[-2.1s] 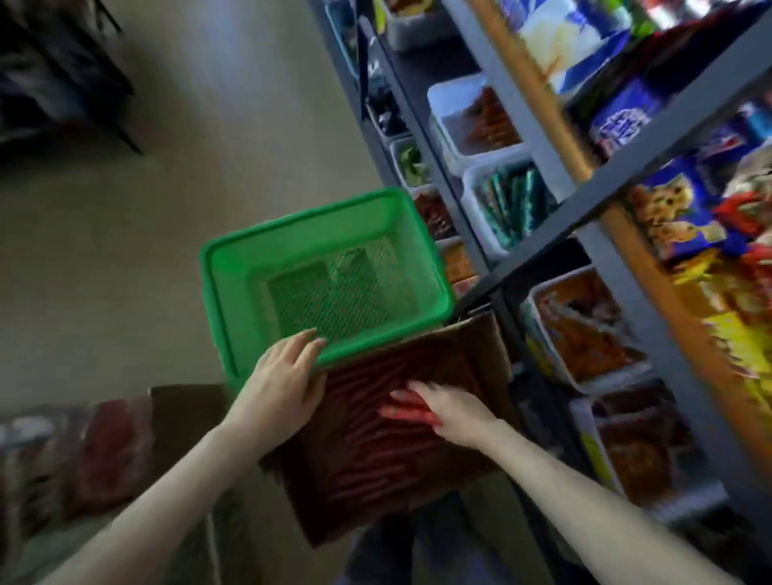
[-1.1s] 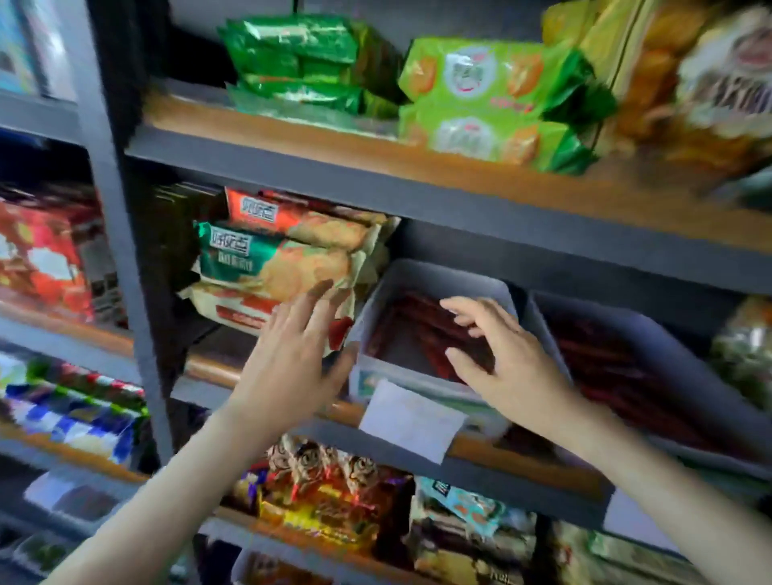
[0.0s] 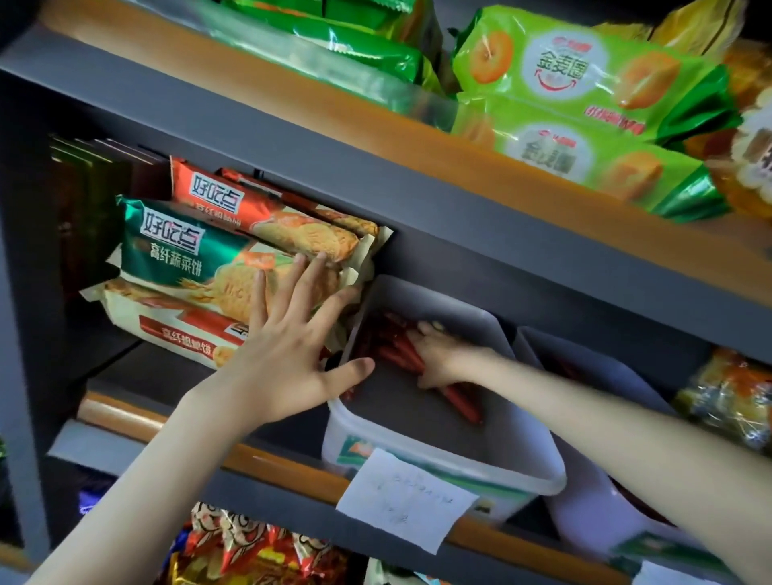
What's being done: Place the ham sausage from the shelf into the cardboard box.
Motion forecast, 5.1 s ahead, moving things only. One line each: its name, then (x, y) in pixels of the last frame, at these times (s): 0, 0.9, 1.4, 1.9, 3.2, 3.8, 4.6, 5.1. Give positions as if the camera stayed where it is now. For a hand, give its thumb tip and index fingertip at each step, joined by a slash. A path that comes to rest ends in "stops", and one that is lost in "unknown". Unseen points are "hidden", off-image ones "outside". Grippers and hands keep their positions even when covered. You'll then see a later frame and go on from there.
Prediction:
bunch of red ham sausages: (425, 368) (423, 368) (384, 323) outside hidden hidden hidden hidden
single red ham sausage: hidden hidden hidden hidden hidden hidden (391, 373) outside
left hand: (371, 356)/(360, 278) (364, 358)/(361, 280) (352, 356)/(334, 283) outside outside/(54, 505) (372, 362)/(348, 299) (340, 349)/(326, 307) outside
right hand: (415, 385)/(405, 329) (408, 376)/(410, 358) (392, 342)/(397, 297) outside outside/(76, 511) (405, 413)/(366, 357) (389, 369)/(364, 354) outside

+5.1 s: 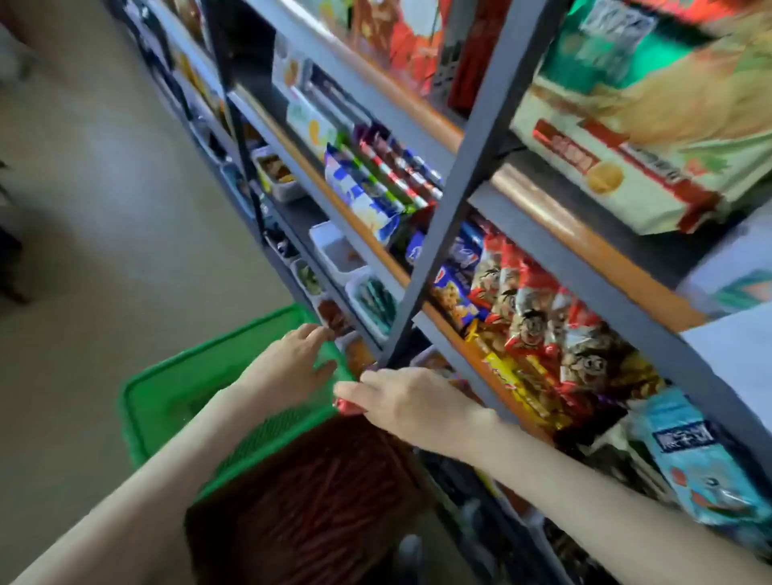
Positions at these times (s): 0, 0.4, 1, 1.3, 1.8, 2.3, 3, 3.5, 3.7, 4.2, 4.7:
bunch of red ham sausages: hidden hidden hidden hidden outside outside outside outside outside outside (352, 468)
left hand: (334, 363)/(333, 334) (250, 440)/(245, 416) (707, 413)/(704, 349) outside outside outside outside outside outside unknown
right hand: (358, 399)/(336, 381) (341, 456)/(315, 425) (723, 444)/(704, 383) outside outside outside outside outside outside outside (367, 474)/(354, 441)

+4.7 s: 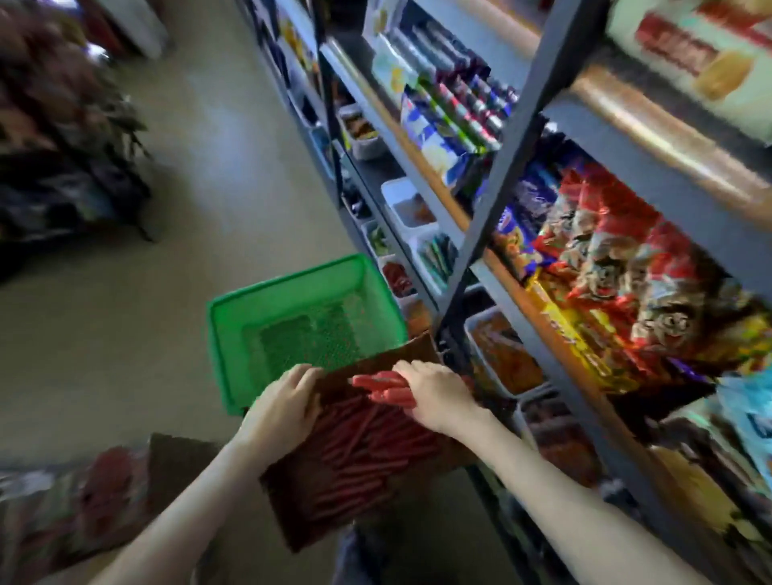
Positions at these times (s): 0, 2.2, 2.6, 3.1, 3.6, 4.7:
right hand: (403, 395)/(395, 365) outside outside unknown

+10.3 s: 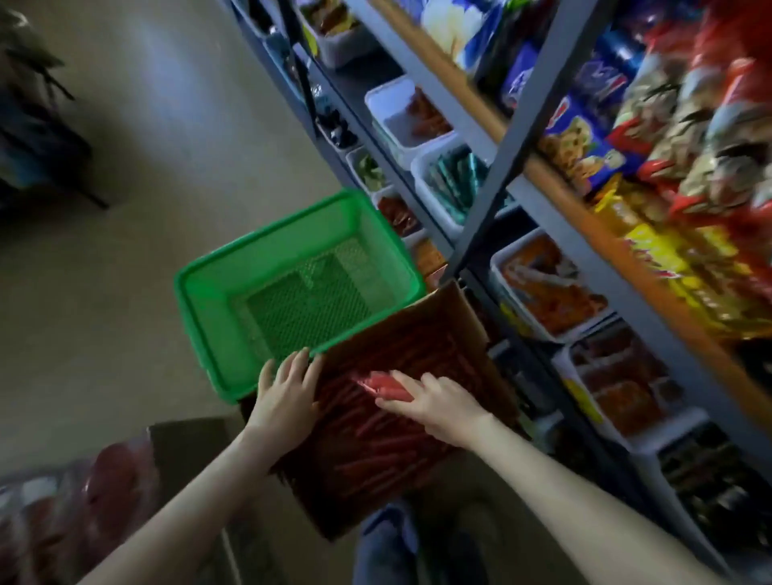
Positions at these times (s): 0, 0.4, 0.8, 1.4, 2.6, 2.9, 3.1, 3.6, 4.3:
left hand: (306, 427)/(309, 367) (314, 420)/(318, 365) (707, 315)/(749, 203) unknown
right hand: (441, 413)/(387, 397) (419, 398)/(380, 358) outside unknown

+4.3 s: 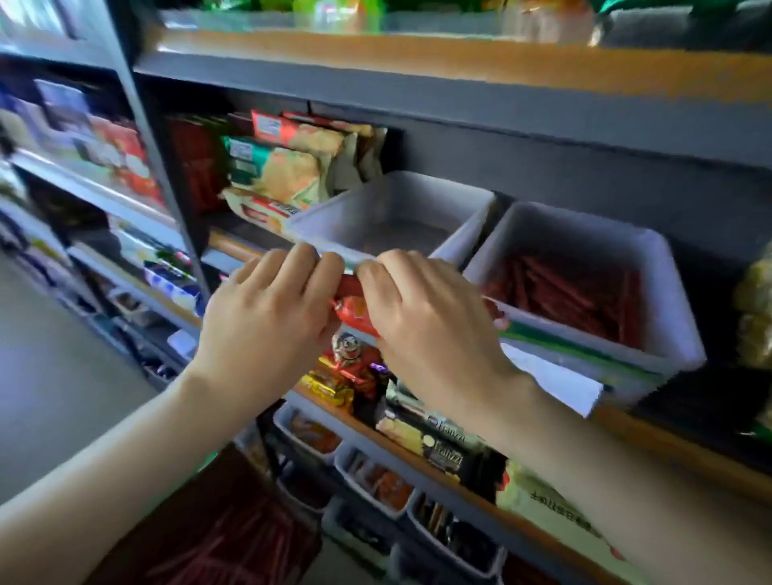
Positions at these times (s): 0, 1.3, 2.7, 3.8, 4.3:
left hand: (325, 285)/(315, 275) (202, 414)/(205, 402) (476, 250)/(471, 262) (491, 264)/(500, 222) (488, 264)/(495, 230)
right hand: (402, 272)/(378, 287) (226, 406)/(221, 377) (500, 289)/(507, 245) (555, 329)/(594, 285) (554, 335)/(577, 298)

